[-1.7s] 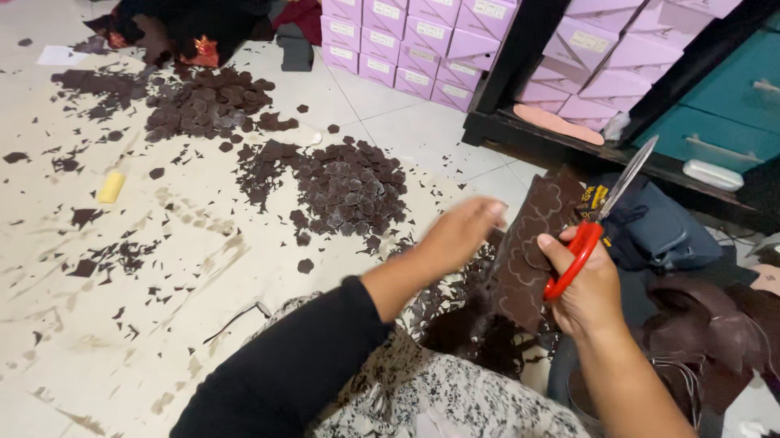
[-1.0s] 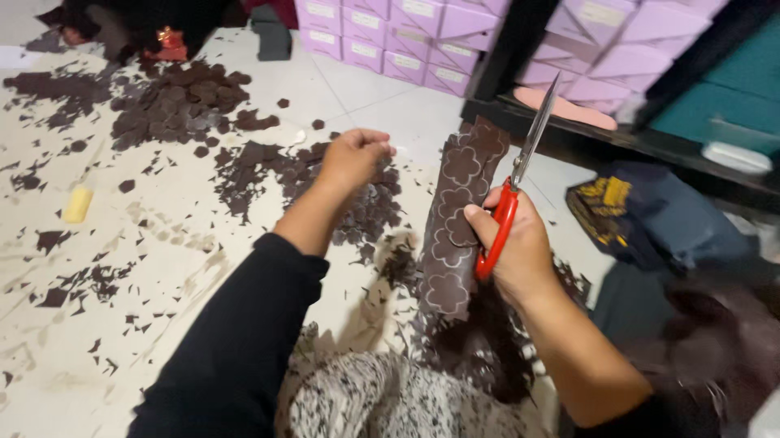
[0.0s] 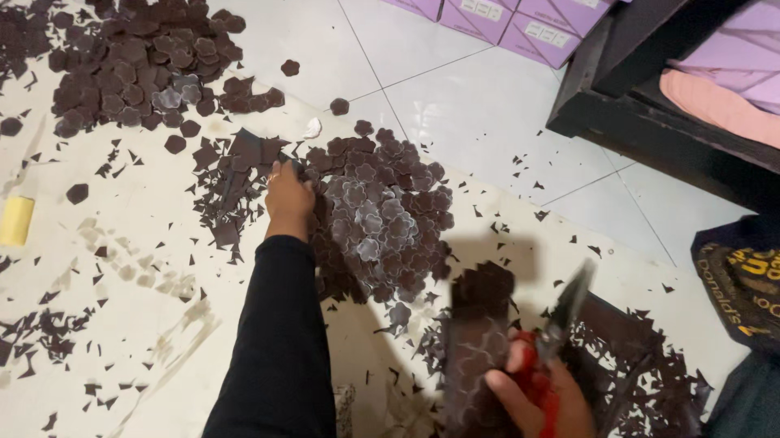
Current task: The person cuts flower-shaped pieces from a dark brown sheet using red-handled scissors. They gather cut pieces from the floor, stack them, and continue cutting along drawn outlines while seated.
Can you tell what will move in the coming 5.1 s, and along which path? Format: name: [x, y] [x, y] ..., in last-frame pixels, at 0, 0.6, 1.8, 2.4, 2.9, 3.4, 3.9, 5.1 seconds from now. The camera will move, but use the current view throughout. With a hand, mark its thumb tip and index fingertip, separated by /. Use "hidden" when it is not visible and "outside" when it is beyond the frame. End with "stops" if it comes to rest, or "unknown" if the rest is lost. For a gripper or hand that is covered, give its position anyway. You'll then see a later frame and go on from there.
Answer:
red-handled scissors: [547, 353] [538, 325] [509, 301] [509, 300] [502, 291] [544, 284] [614, 240] [654, 245]
stack of brown strips with flower outlines: [478, 359] [483, 333] [461, 323] [464, 323] [457, 319] [489, 307] [559, 264] [605, 254]
dark brown offcut strip: [258, 151] [267, 184] [288, 208] [304, 242] stops
left hand: [314, 174]/[289, 146] [305, 194]/[293, 211] [299, 220]/[263, 187] [258, 203]/[220, 170] [248, 215]/[240, 201] [414, 273]/[410, 241] [469, 348]/[400, 303] [498, 339]/[406, 302]
right hand: [501, 381]/[515, 347] [496, 346]/[511, 338] [472, 321]/[484, 315] [471, 320]/[487, 321] [468, 311]/[478, 310] [505, 299]/[519, 296] [576, 262]/[595, 261] [613, 261]/[632, 259]

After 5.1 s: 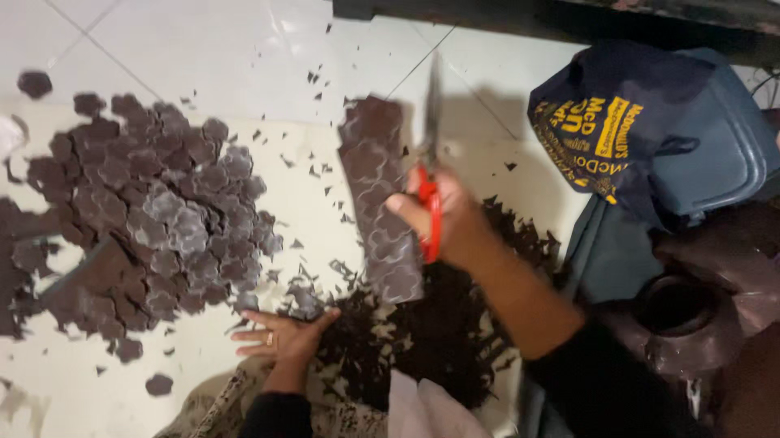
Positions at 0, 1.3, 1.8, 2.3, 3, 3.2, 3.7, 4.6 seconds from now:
red-handled scissors: [429, 170] outside hidden hidden hidden hidden hidden hidden
stack of brown strips with flower outlines: [381, 201] outside hidden hidden hidden hidden hidden hidden
left hand: [342, 301]/[228, 307] outside unknown
right hand: [392, 205]/[410, 195] outside unknown

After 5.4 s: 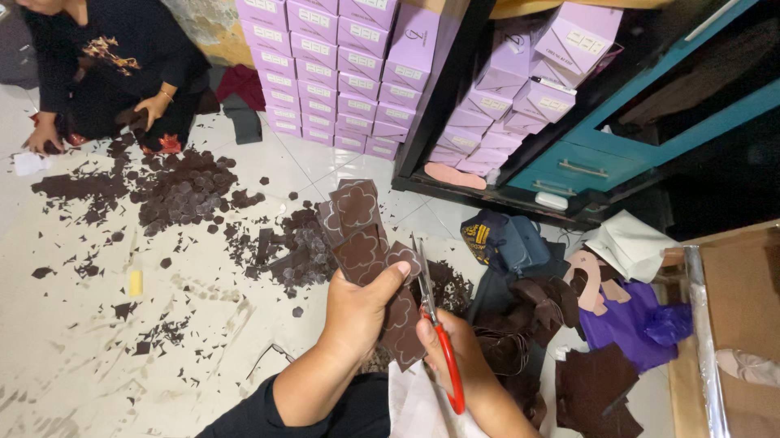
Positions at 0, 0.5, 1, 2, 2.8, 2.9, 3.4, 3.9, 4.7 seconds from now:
red-handled scissors: [434, 316] [431, 326] [437, 327] [436, 318] [498, 272] [486, 284] [469, 298] [488, 295] [516, 236]
stack of brown strips with flower outlines: [372, 268] [366, 270] [371, 268] [375, 268] [413, 283] [400, 269] [406, 251] [430, 242] [470, 182]
small brown flower piece: [402, 262] [396, 269] [402, 269] [405, 262] [446, 276] [438, 265] [442, 247] [464, 241] [503, 182]
left hand: [402, 268]/[398, 253] [394, 273]/[394, 259] [401, 275]/[402, 262] [406, 271]/[403, 256] [441, 279]/[441, 265] [432, 270]/[432, 253] [442, 253]/[441, 242] [463, 247]/[457, 233] [499, 187]/[501, 172]
right hand: [422, 322]/[419, 336] [415, 336]/[431, 355] [421, 336]/[428, 346] [425, 326]/[428, 348] [459, 286]/[458, 283] [456, 296]/[456, 295] [454, 315]/[450, 308] [477, 302]/[474, 313] [515, 242]/[501, 262]

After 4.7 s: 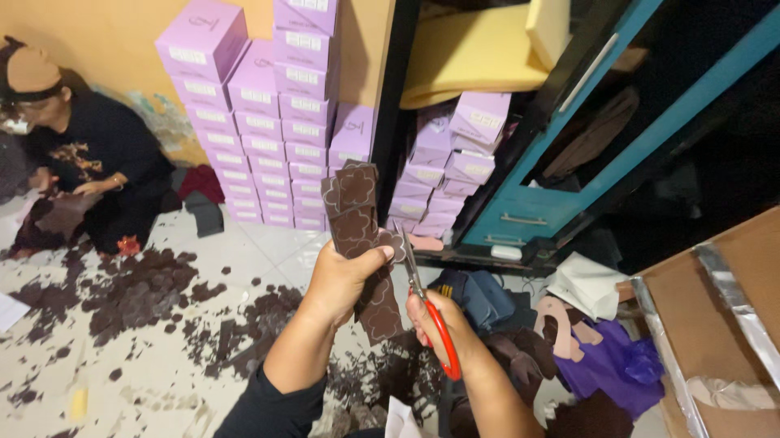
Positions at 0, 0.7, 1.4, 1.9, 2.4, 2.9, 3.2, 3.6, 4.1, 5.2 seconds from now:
red-handled scissors: [419, 292] [421, 312] [427, 312] [429, 310] [430, 324] [482, 305] [484, 301] [469, 309] [359, 288] [319, 298]
stack of brown strips with flower outlines: [362, 249] [366, 264] [369, 263] [376, 267] [374, 276] [399, 312] [372, 312] [360, 306] [295, 295] [245, 312]
small brown flower piece: [390, 246] [394, 264] [395, 264] [402, 261] [397, 274] [426, 318] [426, 320] [422, 327] hidden hidden
left hand: [387, 251]/[388, 238] [397, 268]/[395, 252] [397, 268]/[396, 256] [406, 265]/[399, 255] [401, 279]/[397, 263] [429, 328]/[427, 307] [375, 294]/[393, 286] [367, 288]/[376, 277] [304, 282]/[310, 269] [244, 300]/[255, 292]
right hand: [416, 297]/[413, 318] [415, 320]/[410, 336] [417, 317]/[416, 334] [417, 312]/[407, 322] [427, 334]/[426, 358] [437, 316]/[449, 316] [442, 316]/[454, 315] [436, 322]/[444, 317] [351, 284]/[343, 292] [284, 321]/[300, 316]

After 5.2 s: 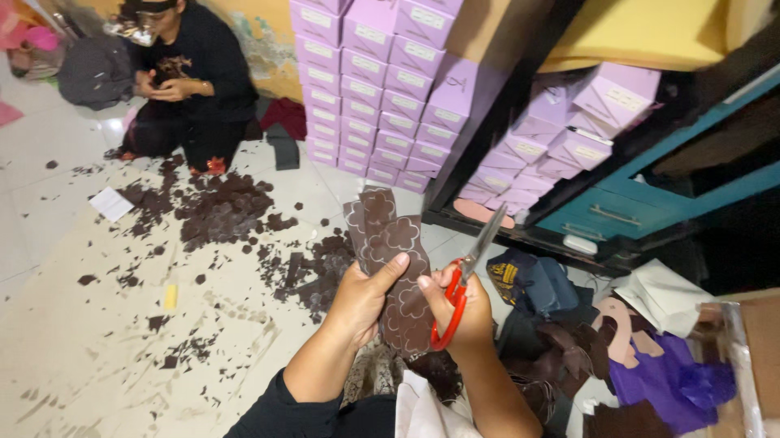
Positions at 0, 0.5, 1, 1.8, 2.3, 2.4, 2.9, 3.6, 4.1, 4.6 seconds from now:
red-handled scissors: [464, 270] [378, 271] [302, 202] outside outside outside outside outside hidden hidden
stack of brown strips with flower outlines: [394, 270] [330, 289] [258, 245] outside outside outside outside outside hidden hidden
left hand: [403, 260]/[407, 253] [320, 283]/[351, 268] [246, 245]/[253, 231] outside outside outside outside outside unknown
right hand: [424, 285]/[443, 284] [350, 281]/[364, 279] [275, 238]/[295, 225] outside outside outside outside outside unknown

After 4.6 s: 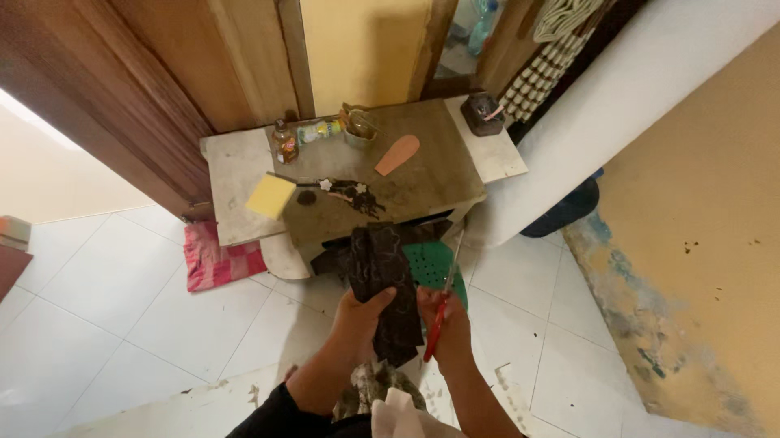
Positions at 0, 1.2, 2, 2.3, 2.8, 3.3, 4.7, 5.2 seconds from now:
red-handled scissors: [442, 307] [417, 302] [432, 338] [436, 367] [417, 294] [421, 298] [525, 194] [433, 138]
stack of brown strips with flower outlines: [385, 292] [347, 206] [367, 211] [378, 204] [334, 179] [321, 188] [370, 135] [398, 141]
green plastic stool: [429, 274] [423, 301] [420, 321] [420, 342] [416, 306] [417, 288] hidden hidden
left hand: [392, 289]/[390, 279] [354, 198]/[346, 202] [372, 211]/[373, 208] [384, 202]/[386, 200] [338, 171]/[339, 174] [325, 191]/[328, 175] [373, 122]/[363, 143] [397, 130]/[390, 145]
right hand: [443, 288]/[435, 289] [405, 259]/[398, 267] [423, 312]/[415, 310] [429, 340]/[423, 342] [403, 281]/[418, 293] [415, 276]/[427, 288] [491, 175]/[494, 183] [420, 134]/[424, 135]

